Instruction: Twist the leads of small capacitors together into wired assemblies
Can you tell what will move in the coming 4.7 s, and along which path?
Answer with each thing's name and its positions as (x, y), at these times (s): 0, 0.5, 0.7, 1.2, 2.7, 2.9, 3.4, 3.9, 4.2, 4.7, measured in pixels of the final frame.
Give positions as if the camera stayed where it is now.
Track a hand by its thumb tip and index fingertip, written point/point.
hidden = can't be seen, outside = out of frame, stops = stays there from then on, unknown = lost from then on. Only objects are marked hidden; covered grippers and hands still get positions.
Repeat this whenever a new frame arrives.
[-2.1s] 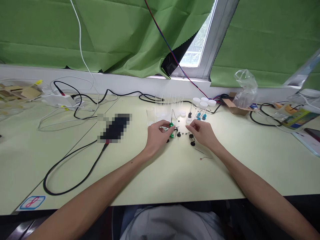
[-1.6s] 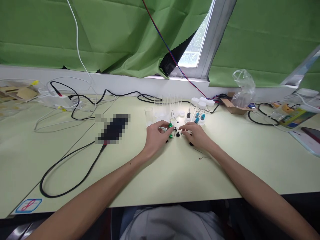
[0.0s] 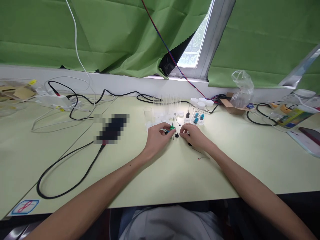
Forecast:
green capacitor with wire leads: (171, 128) (172, 128) (172, 128) (175, 129) (179, 133) (178, 133) (179, 134) (180, 135) (180, 135) (174, 129)
left hand: (176, 130)/(173, 131) (178, 129)/(173, 132) (177, 130)/(173, 133) (180, 130)/(176, 133) (183, 135)/(180, 138) (183, 136)/(180, 138) (184, 137)/(181, 140) (184, 137)/(182, 141) (185, 137)/(182, 141) (182, 131)/(178, 136)
right hand: (181, 133)/(181, 135) (180, 128)/(181, 130) (178, 129)/(180, 130) (178, 127)/(180, 129) (179, 128)/(184, 135) (180, 130)/(186, 136) (179, 130)/(186, 137) (179, 129)/(187, 136) (179, 129)/(188, 136) (179, 129)/(184, 136)

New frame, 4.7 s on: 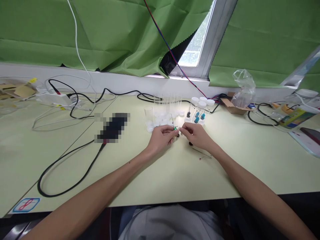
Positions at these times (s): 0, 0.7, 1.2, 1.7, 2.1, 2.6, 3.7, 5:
green capacitor with wire leads: (175, 129) (178, 132) (180, 133) (181, 134) stops
left hand: (183, 130)/(178, 135) (186, 134)/(180, 137) (187, 135)/(182, 138) (186, 137)/(182, 138) (187, 138)/(183, 140) (187, 138)/(182, 141) (186, 136)/(183, 139) (187, 138)/(183, 141)
right hand: (179, 129)/(184, 135) (219, 152)/(228, 152) (222, 157)/(221, 162) (220, 159)/(214, 159) (220, 160)/(215, 159) (217, 158)/(211, 154) (182, 126)/(182, 124) (179, 130)/(174, 122)

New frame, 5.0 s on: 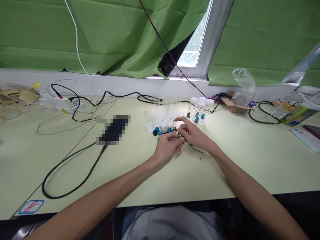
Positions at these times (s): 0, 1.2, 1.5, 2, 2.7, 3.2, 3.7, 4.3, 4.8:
green capacitor with wire leads: (181, 137) (171, 129) (172, 130) (172, 129) (176, 130) (179, 131) (179, 133) stops
left hand: (187, 138)/(183, 142) (170, 124)/(170, 129) (172, 124)/(172, 128) (173, 123)/(171, 128) (181, 131)/(180, 133) (185, 132)/(182, 135) (187, 134)/(182, 137) (188, 134)/(184, 139) (187, 134)/(184, 139)
right hand: (179, 130)/(174, 123) (174, 136)/(172, 136) (173, 136)/(171, 136) (173, 134)/(172, 136) (180, 123)/(182, 129) (180, 125)/(184, 132) (180, 129)/(184, 134) stops

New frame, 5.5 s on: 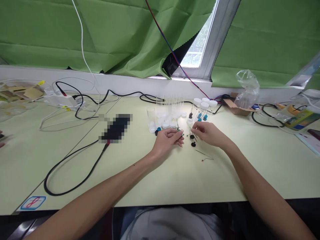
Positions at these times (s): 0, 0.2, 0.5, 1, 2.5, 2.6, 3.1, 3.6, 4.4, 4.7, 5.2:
right hand: (192, 130)/(196, 134) (198, 130)/(198, 133) (197, 132)/(194, 134) (196, 135)/(194, 133) (181, 128)/(180, 129) (181, 128)/(180, 129) (182, 128)/(181, 129) (189, 129)/(184, 129) (185, 127)/(185, 129) (190, 122)/(188, 113) (192, 120)/(191, 114)

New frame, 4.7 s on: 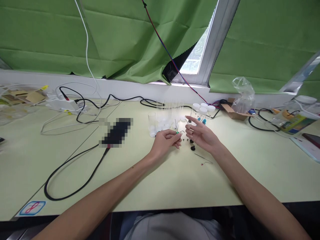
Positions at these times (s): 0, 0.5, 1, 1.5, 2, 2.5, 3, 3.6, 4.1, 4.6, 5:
thin black sleeve tube: hidden hidden (191, 121) (189, 121) (189, 119) (189, 123) (187, 125) (185, 130) stops
right hand: (190, 126)/(188, 118) (192, 124)/(191, 118) (193, 121)/(196, 121) (193, 122)/(195, 122) (191, 121)/(192, 127) (190, 120)/(191, 126) (189, 122)/(193, 128) (188, 124)/(190, 128) (188, 125)/(190, 129) stops

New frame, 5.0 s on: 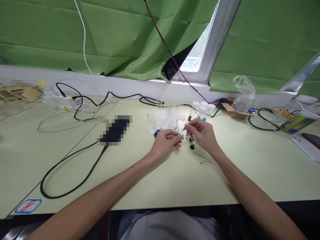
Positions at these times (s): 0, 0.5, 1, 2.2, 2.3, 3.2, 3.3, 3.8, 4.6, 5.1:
left hand: (186, 135)/(181, 139) (186, 134)/(179, 138) (183, 134)/(176, 136) (181, 133)/(176, 136) (182, 133)/(176, 136) (184, 135)/(177, 137) stops
right hand: (185, 125)/(188, 129) (185, 126)/(186, 130) (185, 127)/(185, 131) (184, 126)/(182, 130) (184, 126)/(182, 130) (182, 128)/(185, 134) (182, 128)/(186, 134) (182, 127)/(187, 136) (187, 122)/(185, 134) (188, 121)/(185, 130)

